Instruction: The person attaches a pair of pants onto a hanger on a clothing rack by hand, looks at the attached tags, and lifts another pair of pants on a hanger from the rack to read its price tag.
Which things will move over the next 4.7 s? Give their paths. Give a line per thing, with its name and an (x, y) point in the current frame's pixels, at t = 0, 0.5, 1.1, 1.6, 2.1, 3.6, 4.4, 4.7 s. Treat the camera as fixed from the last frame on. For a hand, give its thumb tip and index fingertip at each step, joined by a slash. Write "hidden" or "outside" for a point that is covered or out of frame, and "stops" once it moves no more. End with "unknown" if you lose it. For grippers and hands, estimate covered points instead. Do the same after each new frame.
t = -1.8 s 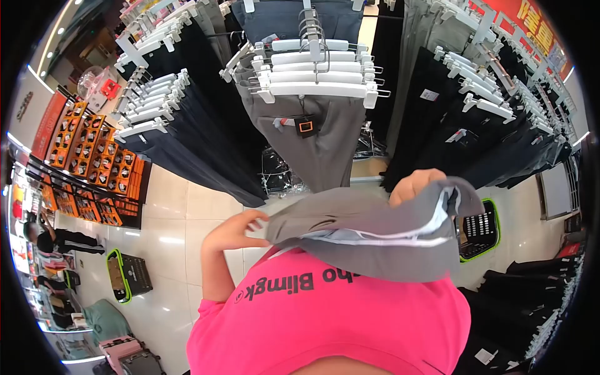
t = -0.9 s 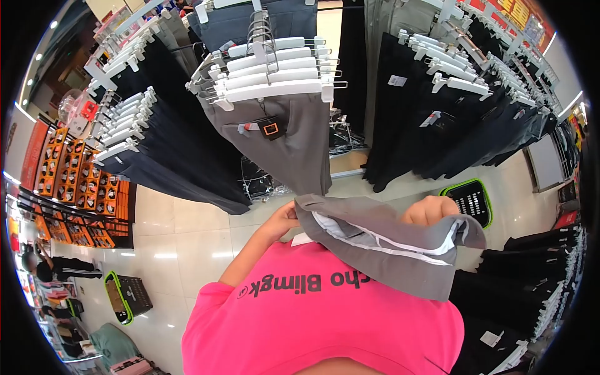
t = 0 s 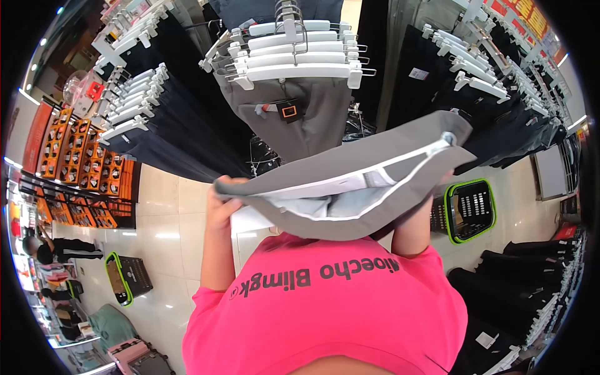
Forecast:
gray pants: (347, 187) (306, 209) (280, 202) (280, 214) (270, 220) (305, 241) (302, 240) (318, 238)
left hand: (240, 203)/(235, 192) (188, 265)/(181, 245) (174, 262)/(171, 238) (190, 259)/(192, 248) (190, 250)/(195, 243) (225, 284)/(220, 280) (236, 292)/(238, 290) (264, 345)/(307, 333)
right hand: (434, 154)/(424, 139) (362, 161)/(355, 143) (334, 189)/(326, 153) (282, 180)/(268, 170) (291, 181)/(273, 182) (388, 229)/(369, 221) (396, 224)/(365, 222) (384, 215)/(366, 218)

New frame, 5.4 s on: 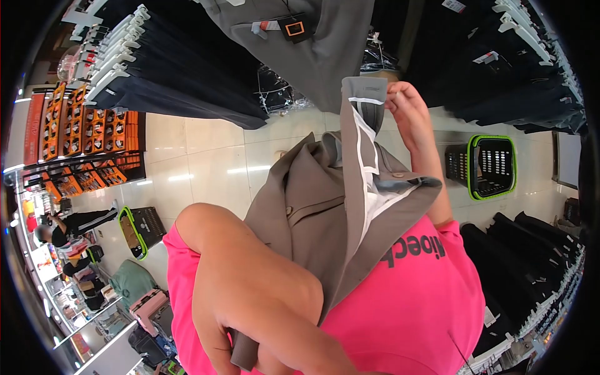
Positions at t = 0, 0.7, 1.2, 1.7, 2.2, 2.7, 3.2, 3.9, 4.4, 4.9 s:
gray pants: (328, 211) (329, 202) (342, 197) (340, 194) (337, 190) (317, 185) (329, 153) (321, 138) (317, 142) (309, 133)
left hand: outside outside (195, 356)/(214, 339) (182, 344)/(204, 322) (178, 334)/(201, 312) unknown
right hand: (395, 97)/(394, 91) (382, 102)/(350, 91) (387, 118)/(364, 104) (394, 140)/(399, 126) (412, 177)/(398, 161) (395, 170)/(391, 144) (397, 180)/(403, 169) (396, 157)/(397, 143) (397, 160)/(393, 152) (378, 143)/(382, 134)

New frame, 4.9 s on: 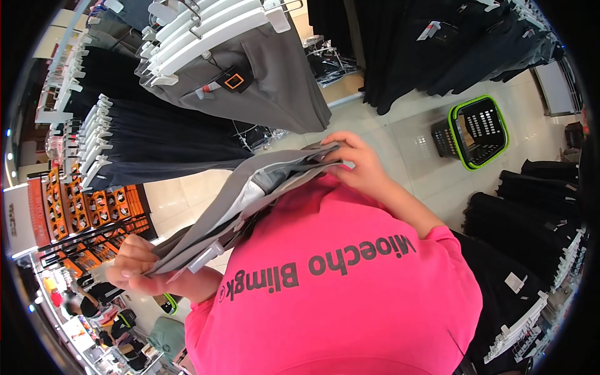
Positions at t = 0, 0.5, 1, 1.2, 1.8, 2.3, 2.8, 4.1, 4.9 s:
gray pants: (246, 197) (248, 193) (261, 184) (266, 191) (266, 194) (225, 129) (225, 89) (247, 68) (294, 48)
left hand: (124, 283)/(132, 274) (110, 237)/(117, 237) (139, 208)/(159, 204) (175, 229)/(205, 214) (212, 228)/(207, 218) (170, 149)/(166, 140) (174, 101)/(176, 97) (227, 93)/(223, 74) (300, 63)/(298, 49)
right hand: (328, 171)/(327, 162) (343, 155)/(344, 146) (357, 132)/(363, 118) (370, 128)/(377, 115) (368, 146)/(360, 124) (334, 74)/(336, 64) (319, 54)/(324, 50) (275, 55)/(272, 43) (303, 36)/(303, 28)

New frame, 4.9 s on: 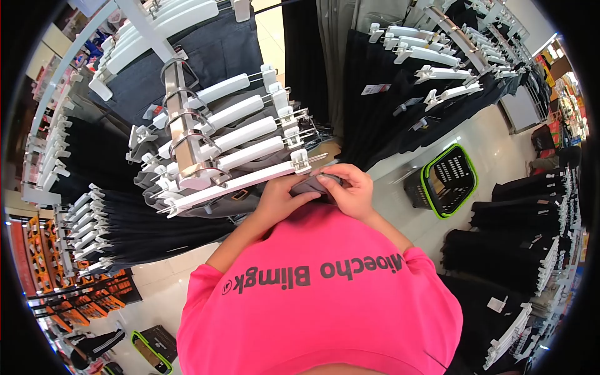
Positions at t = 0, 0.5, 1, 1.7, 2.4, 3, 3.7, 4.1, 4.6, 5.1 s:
gray pants: (311, 186) (312, 185) (306, 185) (308, 181) (289, 194) (228, 205) (226, 213) (227, 218) (228, 216) (288, 195)
white clip hanger: (237, 184) (237, 184) (237, 184) (237, 184) (234, 184) (232, 186) (234, 192) (233, 199) (231, 198) (229, 202)
left hand: (316, 199)/(311, 180) (306, 194)/(303, 176) (295, 194)/(298, 179) (294, 187)/(299, 173) (292, 185)/(296, 172) (289, 187)/(294, 173) (292, 187)/(296, 171) (292, 186)/(294, 176) (284, 187)/(284, 178) (283, 190)/(281, 184)
right hand: (323, 179)/(323, 170) (324, 171)/(325, 161) (318, 179)/(318, 167) (325, 160)/(319, 128) (306, 175)/(302, 145) (307, 178)/(313, 147) (304, 176)/(310, 149) (302, 185)/(308, 160) (299, 183)/(303, 161) (311, 190)/(314, 159)

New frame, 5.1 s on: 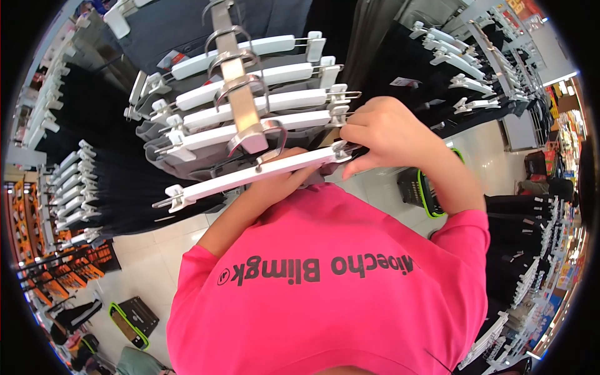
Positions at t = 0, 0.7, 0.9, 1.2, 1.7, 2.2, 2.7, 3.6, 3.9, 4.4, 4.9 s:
gray pants: (321, 172) (322, 183) (323, 183) (308, 186) (304, 190) (281, 186) (242, 195) (193, 204) (189, 206) (195, 210) (187, 205)
white clip hanger: (258, 172) (253, 174) (256, 176) (257, 178) (260, 182) (258, 166) (275, 157) (166, 193) (171, 172) (187, 183) (178, 174)
left hand: (317, 166)/(314, 159) (309, 173)/(309, 165) (309, 183)/(306, 168) (293, 194)/(284, 172) (262, 206)/(252, 192) (213, 217)/(210, 209) (175, 215)/(173, 209) (159, 201)/(158, 191) (155, 197)/(157, 186) (165, 190)/(167, 181) (157, 193)/(158, 187)
right hand: (353, 170)/(363, 139) (339, 172)/(339, 160) (338, 172)/(338, 164) (339, 169)/(335, 162) (342, 169)/(338, 161) (343, 160)/(342, 150) (342, 157)/(343, 146) (175, 210)/(158, 174) (146, 189)/(144, 155) (163, 202)/(168, 176) (165, 188)/(170, 161)

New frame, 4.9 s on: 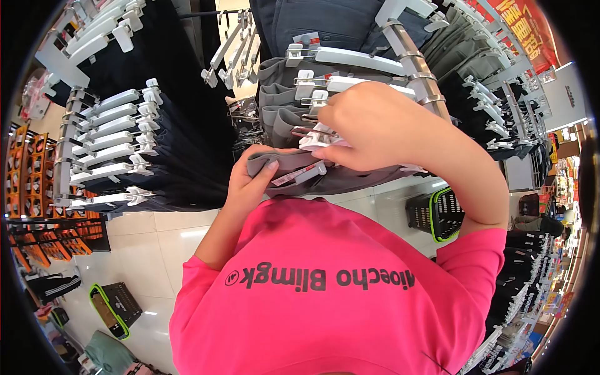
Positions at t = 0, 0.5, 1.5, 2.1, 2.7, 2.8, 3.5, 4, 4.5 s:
gray pants: (314, 180) (300, 182) (313, 193) (366, 179) (377, 176) (385, 176) (430, 193) (422, 178) (431, 180)
white clip hanger: (361, 142) (363, 155) (370, 163) (387, 156) (379, 153) (370, 150) (420, 162) (425, 165) (427, 163)
left hand: (274, 162)/(276, 155) (283, 168)/(289, 159) (305, 173)/(304, 167) (297, 176)/(300, 160) (281, 169)/(280, 149) (282, 170)/(278, 146) (441, 187)/(440, 167) stops
right hand: (333, 152)/(350, 129) (336, 174)/(351, 150) (338, 182)/(351, 157) (473, 174)/(475, 171) (420, 167)/(427, 153) (420, 165)/(425, 153) (429, 186)/(427, 175) (426, 188)/(425, 178) (433, 185)/(436, 177)

